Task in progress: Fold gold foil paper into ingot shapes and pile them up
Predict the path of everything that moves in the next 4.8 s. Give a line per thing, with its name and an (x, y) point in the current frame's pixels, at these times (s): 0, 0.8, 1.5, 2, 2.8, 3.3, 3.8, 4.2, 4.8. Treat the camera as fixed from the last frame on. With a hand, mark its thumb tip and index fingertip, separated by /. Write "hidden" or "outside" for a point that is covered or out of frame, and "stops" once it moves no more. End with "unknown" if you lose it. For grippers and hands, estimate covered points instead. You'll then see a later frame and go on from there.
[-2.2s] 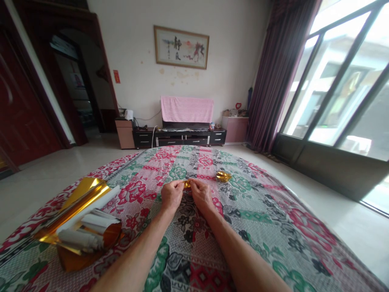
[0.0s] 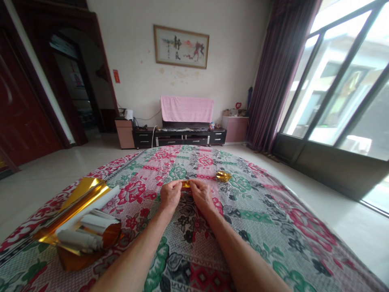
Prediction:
right hand: (191, 182)/(186, 184) (192, 182)/(186, 184) (191, 182)/(186, 183) (192, 182)/(186, 184) (195, 183)/(192, 178) (193, 181)/(191, 180) (197, 179)/(196, 177) (196, 180)/(194, 178) (200, 186)/(196, 176)

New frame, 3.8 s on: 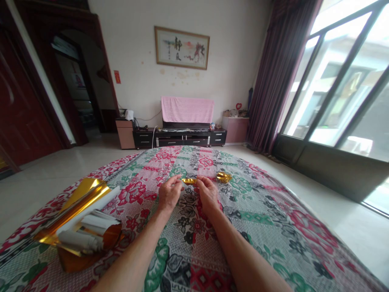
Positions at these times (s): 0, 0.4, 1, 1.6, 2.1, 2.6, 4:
folded gold foil ingot: (189, 181) (188, 182) (191, 182) (193, 185) (203, 186) (226, 183) (231, 182)
left hand: (181, 182)/(181, 175) (181, 185)/(186, 179) (182, 187)/(188, 184) (183, 187)/(190, 186) (190, 187)/(196, 187) (213, 185)/(218, 185) (220, 183)/(224, 180)
right hand: (198, 180)/(197, 178) (196, 181)/(195, 179) (200, 186)/(196, 176) (202, 187)/(199, 182) (216, 190)/(212, 183) (237, 190)/(233, 181) (236, 190)/(230, 183)

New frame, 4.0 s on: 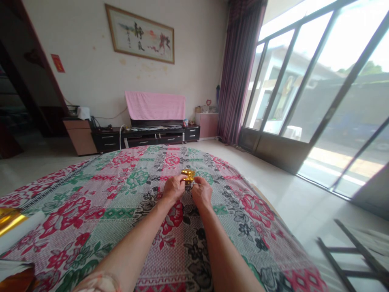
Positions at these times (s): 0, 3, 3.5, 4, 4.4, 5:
white-backed gold foil sheet: hidden (36, 271) (33, 279) (56, 259) (97, 220) (118, 220)
right hand: (198, 186)/(193, 179) (42, 271)/(44, 272) (57, 263)/(47, 258) (86, 230)/(77, 233) (118, 207)/(114, 205) (130, 224)/(117, 219)

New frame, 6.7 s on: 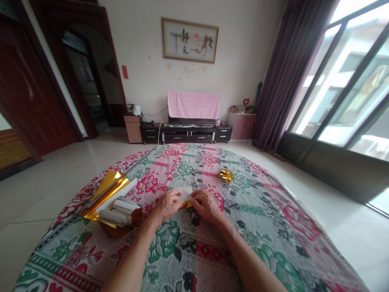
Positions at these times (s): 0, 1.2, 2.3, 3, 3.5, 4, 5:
left hand: (181, 201)/(181, 208) (179, 204)/(177, 211) (179, 206)/(179, 208) (179, 207)/(181, 208) (180, 207)/(181, 207) (181, 207)/(181, 208) (175, 209)/(181, 207)
right hand: (193, 200)/(191, 205) (194, 202)/(195, 208) (194, 204)/(193, 206) (189, 206)/(189, 207) (188, 208)/(191, 207) (190, 207)/(191, 206) (195, 205)/(192, 206)

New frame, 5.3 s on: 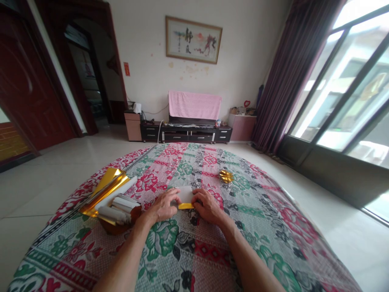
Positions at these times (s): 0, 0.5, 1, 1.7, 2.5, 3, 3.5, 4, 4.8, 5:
left hand: (172, 208)/(180, 205) (171, 209)/(180, 205) (180, 207)/(178, 210) (182, 206)/(176, 211) (179, 207)/(180, 207) (180, 202)/(182, 205) (178, 192)/(180, 193) (179, 188)/(180, 189) stops
right hand: (197, 204)/(192, 204) (202, 205)/(195, 204) (195, 204)/(192, 206) (195, 203)/(195, 206) (195, 206)/(192, 206) (195, 207)/(192, 205) (194, 194)/(192, 197) (193, 188)/(192, 192) (191, 189)/(189, 188) (191, 189)/(189, 188)

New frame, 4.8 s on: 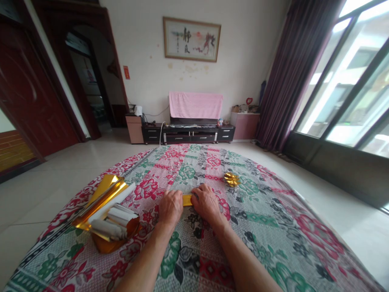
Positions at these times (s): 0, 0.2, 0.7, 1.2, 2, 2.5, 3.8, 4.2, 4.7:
left hand: (181, 194)/(182, 198) (181, 194)/(182, 197) (179, 194)/(180, 194) (179, 195)/(180, 197) (182, 191)/(181, 187) (181, 188)/(182, 190) stops
right hand: (193, 195)/(192, 194) (193, 195)/(192, 194) (194, 195)/(193, 195) (192, 196)/(189, 194) (193, 191)/(193, 192) stops

